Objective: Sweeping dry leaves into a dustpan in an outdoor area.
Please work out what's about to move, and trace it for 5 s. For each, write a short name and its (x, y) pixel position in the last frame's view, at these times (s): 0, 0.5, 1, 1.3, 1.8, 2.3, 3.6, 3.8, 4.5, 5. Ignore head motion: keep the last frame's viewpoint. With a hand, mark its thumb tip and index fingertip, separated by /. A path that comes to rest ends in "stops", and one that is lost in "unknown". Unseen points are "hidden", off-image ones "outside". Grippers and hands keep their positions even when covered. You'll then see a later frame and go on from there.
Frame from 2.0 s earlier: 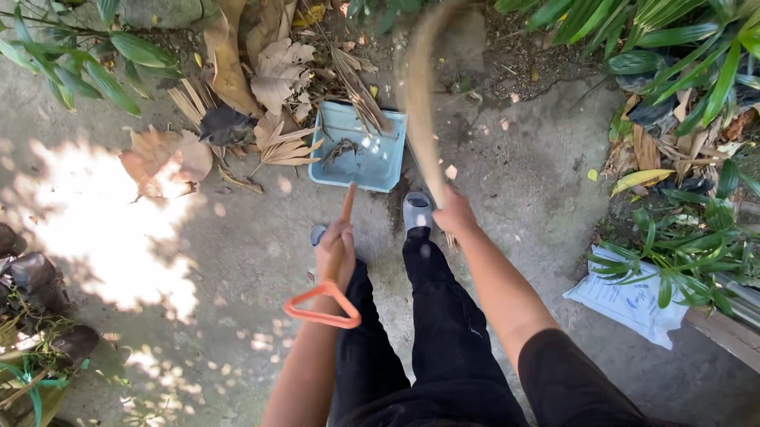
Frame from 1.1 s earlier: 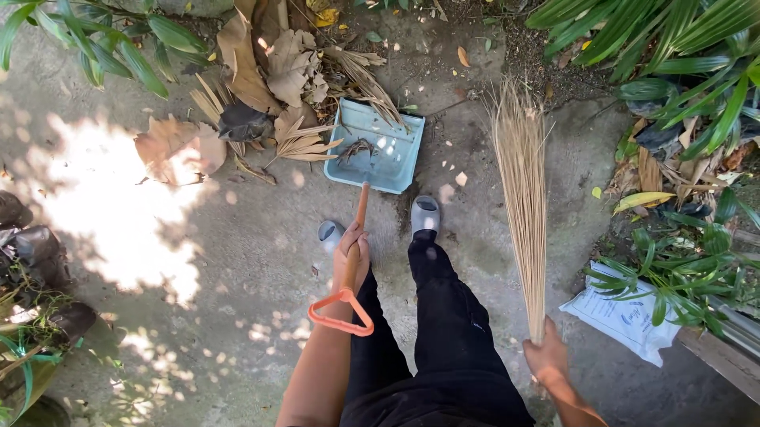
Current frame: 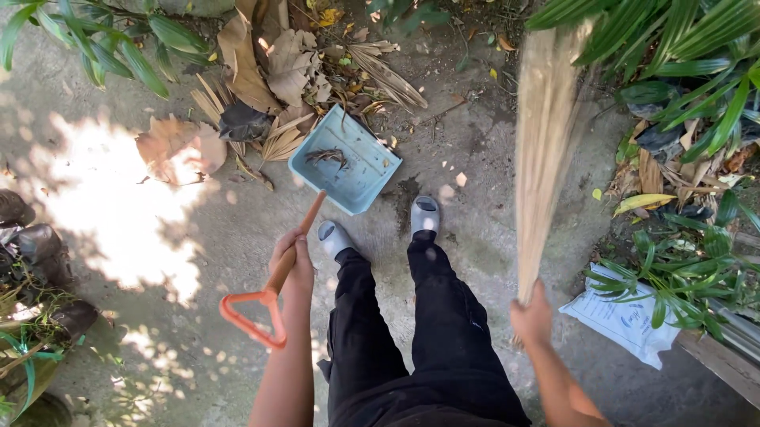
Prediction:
straw stick broom: (541, 160) (397, 98) (340, 84) (287, 88) (295, 43) (234, 78) (282, 123) (213, 174) (292, 192) (243, 197)
blue dustpan with orange handle: (340, 172) (318, 170) (261, 201) (221, 203) (223, 195) (212, 177) (197, 200) (189, 217) (168, 233) (182, 234)
pile of dry leaves: (275, 88) (275, 88) (275, 88) (275, 88) (275, 88) (275, 88) (275, 88) (101, 163) (97, 185) (93, 199)
left hand: (300, 237)/(299, 232) (291, 238)/(293, 231) (234, 283)/(229, 274) (209, 268)/(207, 261) (196, 264)/(196, 256) (199, 245)/(200, 235) (197, 259)/(194, 252) (180, 276)/(178, 272) (170, 293)/(168, 288) (165, 303)/(165, 300)
right hand: (515, 298)/(538, 275) (409, 191)/(415, 173) (384, 211)/(394, 178) (338, 167)/(343, 150) (333, 166)/(342, 147) (332, 176)/(327, 147) (342, 221)/(343, 201) (286, 257)/(285, 231) (320, 286)/(327, 268) (325, 304)/(325, 272)

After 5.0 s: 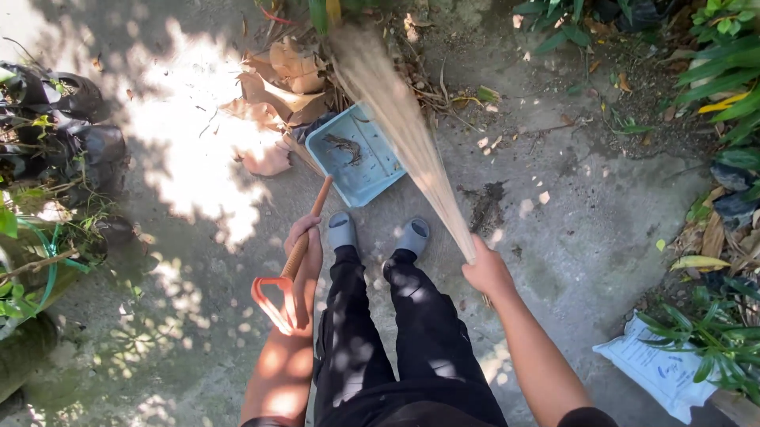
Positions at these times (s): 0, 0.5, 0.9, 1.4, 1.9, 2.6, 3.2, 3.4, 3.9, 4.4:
straw stick broom: (410, 142) (419, 189) (369, 174) (431, 142) (457, 133) (539, 180) (475, 168) (591, 182) (566, 175) (587, 171)
blue dustpan with orange handle: (353, 159) (343, 200) (306, 207) (336, 193) (360, 180) (422, 163) (437, 153) (439, 154) (475, 157) (511, 152)
pile of dry leaves: (303, 95) (297, 105) (264, 101) (291, 91) stops
left hand: (312, 224)/(316, 220) (275, 277)/(278, 266) (251, 281)/(251, 271) (274, 264)/(275, 256) (304, 242)/(310, 237) (375, 213)/(373, 214) (391, 198)/(392, 193) (389, 200)/(391, 193) (429, 196)/(432, 191) (465, 178)/(475, 175)
right hand: (467, 267)/(470, 237) (413, 275)/(420, 264) (412, 284)/(413, 259) (437, 235)/(445, 218) (448, 264)/(462, 244) (493, 305)/(509, 293) (485, 308)/(496, 285) (527, 277)/(543, 265) (540, 297)/(552, 281) (561, 258)/(573, 243)

